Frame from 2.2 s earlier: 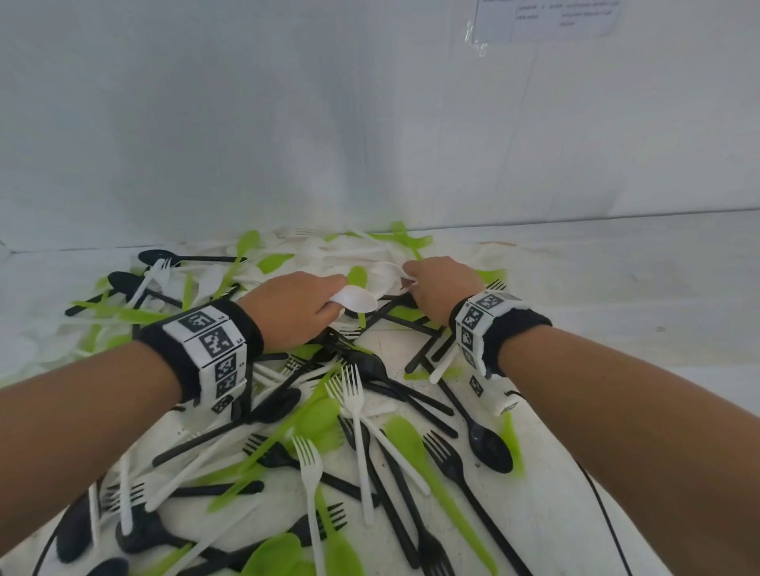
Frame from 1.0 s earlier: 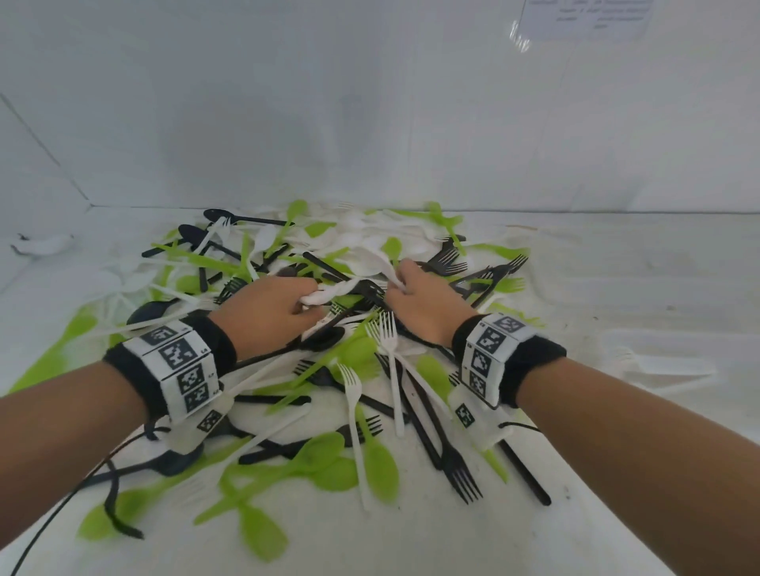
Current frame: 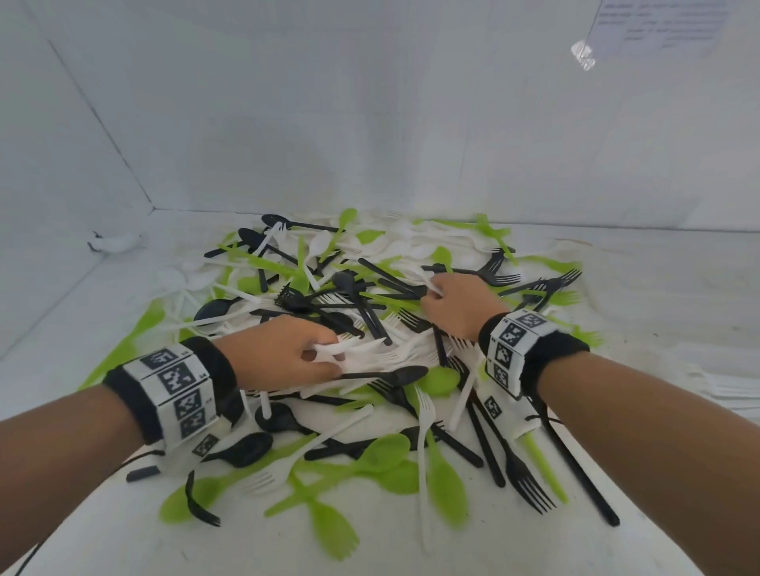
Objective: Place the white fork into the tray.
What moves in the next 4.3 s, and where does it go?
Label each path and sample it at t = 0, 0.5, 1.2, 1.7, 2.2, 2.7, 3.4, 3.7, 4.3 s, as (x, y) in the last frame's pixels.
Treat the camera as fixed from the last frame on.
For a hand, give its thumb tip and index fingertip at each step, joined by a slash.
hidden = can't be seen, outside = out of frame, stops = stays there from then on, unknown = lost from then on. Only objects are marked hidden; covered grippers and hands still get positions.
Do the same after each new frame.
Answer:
bunch of white plastic spoons: (341, 349) (383, 285) (400, 281) (411, 278) (413, 231) (357, 224) (320, 237) (303, 242) (288, 261)
bunch of white plastic spoons: (420, 277) (431, 278) (486, 232) (442, 236) (474, 223) (400, 257) (402, 249) (378, 260) (377, 255)
left hand: (344, 367)/(333, 374) (373, 292)/(357, 304) (384, 264)/(408, 255) (388, 275)/(390, 268) (434, 243)/(415, 231) (362, 235)/(350, 249) (322, 257)/(328, 262) (303, 271)/(314, 269) (290, 285)/(302, 281)
right hand: (428, 296)/(440, 305) (444, 292)/(458, 308) (489, 246)/(486, 259) (444, 252)/(443, 250) (472, 244)/(474, 244) (406, 278)/(408, 280) (400, 263)/(403, 262) (390, 281)/(391, 274) (380, 286)/(388, 264)

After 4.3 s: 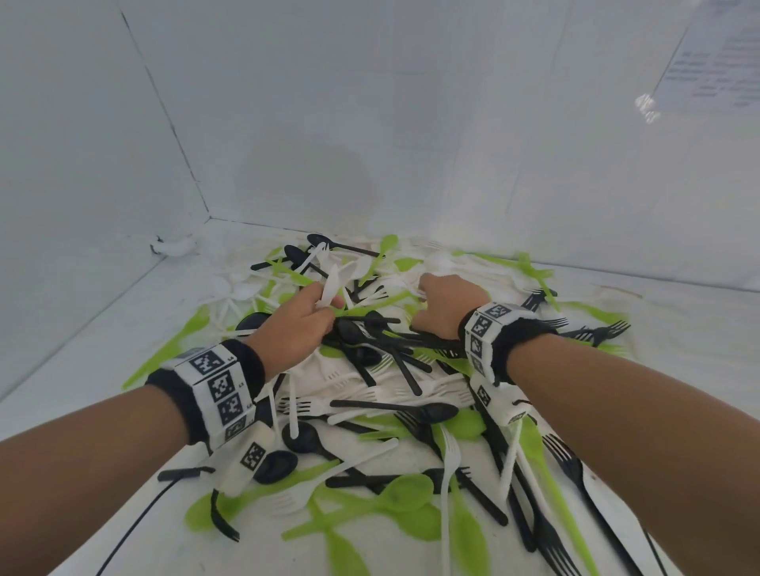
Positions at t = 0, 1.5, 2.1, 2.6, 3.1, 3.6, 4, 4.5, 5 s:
bunch of white plastic spoons: (331, 285) (252, 333) (239, 374) (268, 344) (208, 321) (143, 333) (185, 340) (204, 333) (188, 400)
bunch of white plastic spoons: (416, 286) (356, 320) (294, 341) (337, 279) (269, 296) (235, 312) (264, 291) (261, 290) (232, 304)
left hand: (330, 308)/(343, 306) (249, 354)/(256, 355) (237, 390)/(225, 407) (270, 357)/(255, 365) (205, 330)/(191, 341) (146, 345)/(111, 355) (187, 345)/(151, 352) (194, 348)/(174, 349) (150, 375)/(208, 375)
right hand: (416, 317)/(426, 296) (353, 344)/(351, 342) (290, 387)/(310, 389) (331, 301)/(344, 309) (277, 323)/(289, 334) (240, 331)/(257, 338) (271, 315)/(280, 326) (262, 312)/(269, 327) (227, 324)/(242, 339)

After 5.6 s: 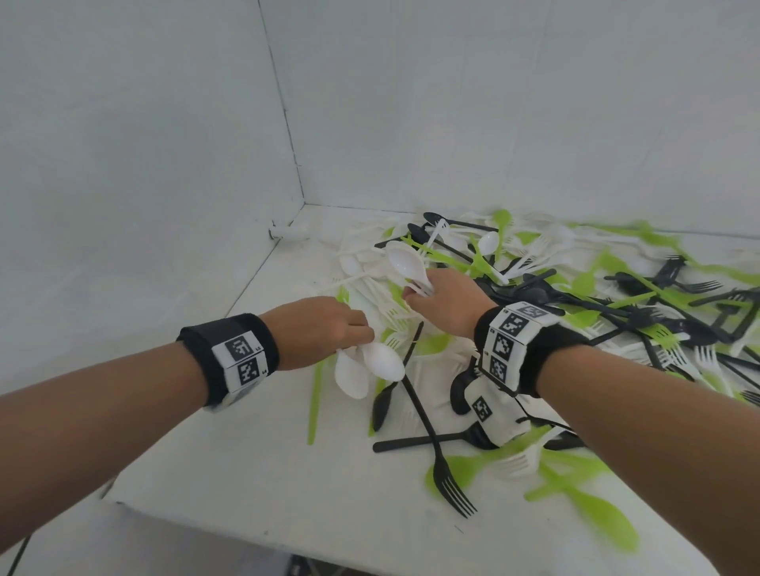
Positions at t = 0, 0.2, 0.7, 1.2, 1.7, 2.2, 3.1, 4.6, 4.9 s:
bunch of white plastic spoons: (366, 365) (369, 324) (322, 337) (349, 327) (321, 278) (379, 259) (446, 240) (625, 290) (616, 273)
bunch of white plastic spoons: (408, 266) (393, 268) (358, 288) (368, 269) (365, 272) (438, 225) (512, 238) (725, 296) (706, 282)
left hand: (327, 337)/(356, 340) (337, 320)/(354, 315) (293, 338)/(301, 341) (327, 332)/(323, 334) (309, 285)/(291, 294) (371, 270)/(356, 271) (471, 263)/(463, 275) (651, 312)/(648, 320) (643, 255)/(630, 271)
right hand: (406, 291)/(421, 307) (395, 290)/(407, 303) (379, 295)/(385, 297) (397, 283)/(390, 280) (378, 298)/(387, 290) (430, 250)/(429, 260) (498, 244)/(493, 247) (726, 277)/(679, 288) (698, 271)/(660, 285)

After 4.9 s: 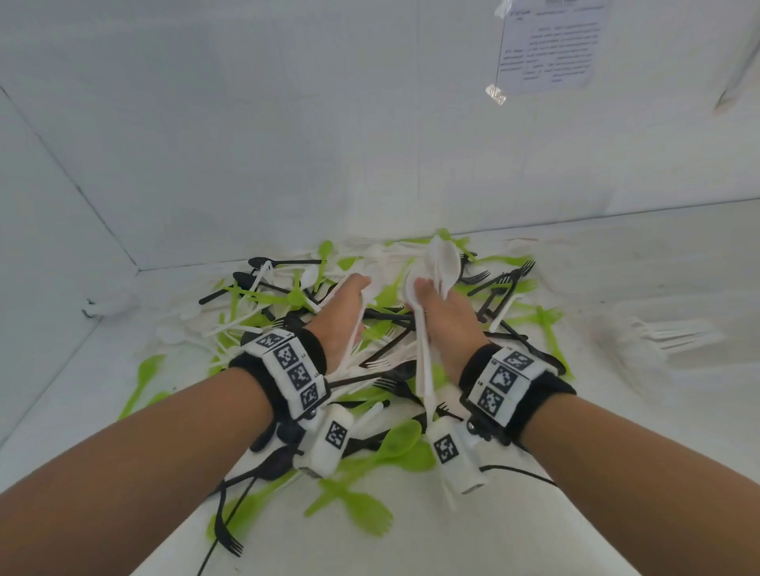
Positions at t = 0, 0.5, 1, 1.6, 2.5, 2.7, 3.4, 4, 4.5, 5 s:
bunch of white plastic spoons: (366, 291) (378, 308) (372, 310) (361, 318) (370, 304) (377, 308) (376, 308) (378, 281) (487, 299) (647, 316)
bunch of white plastic spoons: (435, 283) (415, 287) (399, 301) (398, 298) (392, 288) (384, 308) (378, 308) (381, 282) (490, 299) (647, 316)
left hand: (372, 274)/(385, 285) (381, 306)/(385, 299) (379, 283)/(381, 284) (364, 289)/(361, 290) (373, 282)/(366, 280) (383, 293)/(370, 282) (380, 282)/(375, 278) (372, 281)/(378, 262) (465, 308)/(472, 285) (637, 324)/(637, 307)
right hand: (420, 277)/(412, 291) (393, 286)/(385, 306) (385, 312)/(372, 306) (387, 321)/(387, 314) (390, 295)/(388, 305) (376, 301)/(367, 312) (371, 285)/(359, 279) (408, 298)/(402, 302) (499, 314)/(492, 289) (654, 324)/(643, 316)

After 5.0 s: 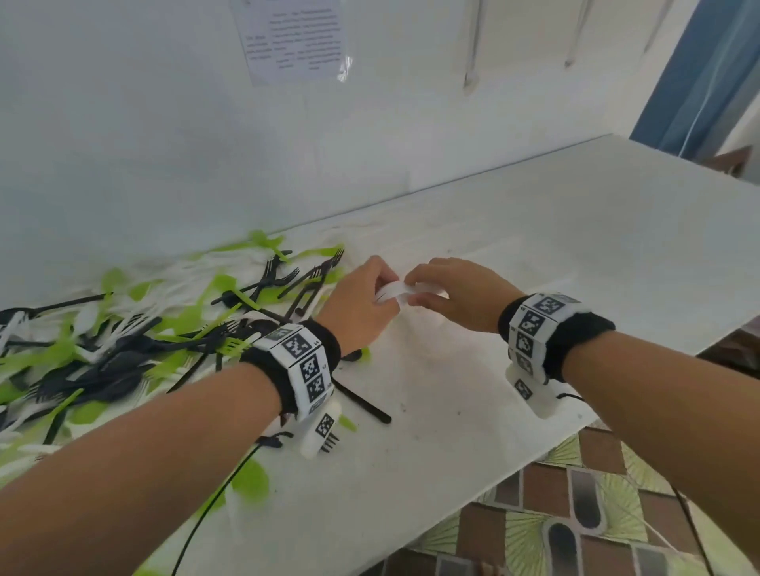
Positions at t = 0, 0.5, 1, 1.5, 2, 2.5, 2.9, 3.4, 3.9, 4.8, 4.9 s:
bunch of white plastic spoons: (401, 291) (459, 298) (454, 302) (441, 312) (438, 302) (458, 302) (455, 304) hidden hidden hidden hidden
bunch of white plastic spoons: (401, 291) (459, 298) (454, 302) (441, 312) (438, 302) (458, 302) (455, 304) hidden hidden hidden hidden
left hand: (398, 299)/(396, 284) (450, 325)/(423, 279) (412, 298)/(417, 288) (417, 299)/(420, 289) (432, 309)/(420, 290) (431, 307)/(422, 289) (426, 280)/(402, 262) (211, 364)/(154, 352) outside outside outside
right hand: (409, 296)/(408, 289) (475, 295)/(469, 291) (472, 299)/(464, 293) (455, 307)/(450, 301) (447, 309)/(448, 299) (484, 286)/(481, 284) (443, 272)/(446, 266) (240, 335)/(246, 306) outside/(42, 416) outside outside

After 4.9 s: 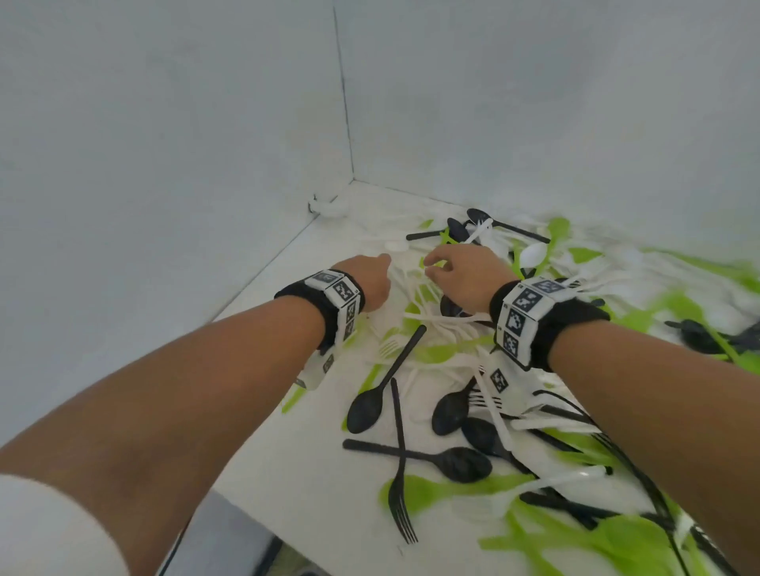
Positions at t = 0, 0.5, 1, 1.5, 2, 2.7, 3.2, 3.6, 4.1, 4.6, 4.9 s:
white plastic spoon: hidden (376, 229) (362, 208) (369, 228) (376, 236) (350, 227) (352, 210) (400, 221) (433, 218) (418, 196) (399, 226)
small bunch of white plastic cutlery: hidden hidden (436, 194) (394, 215) (411, 231) (393, 236) (411, 162) (472, 201) (483, 240) (439, 283) (446, 291)
left hand: (388, 273)/(383, 259) (391, 272)/(377, 263) (358, 218)/(360, 217) (372, 241)/(362, 237) (368, 243)/(384, 231) (340, 234)/(333, 232) (347, 222)/(347, 229) (410, 234)/(385, 238) (441, 237)/(435, 248) (401, 227)/(399, 222) (390, 252)/(390, 245)
right hand: (429, 262)/(424, 262) (416, 276)/(427, 279) (433, 215)/(437, 222) (396, 230)/(401, 231) (417, 248)/(424, 255) (412, 243)/(404, 239) (417, 164)/(420, 175) (472, 213)/(470, 221) (479, 270)/(490, 288) (438, 321)/(448, 318) (440, 331)/(473, 325)

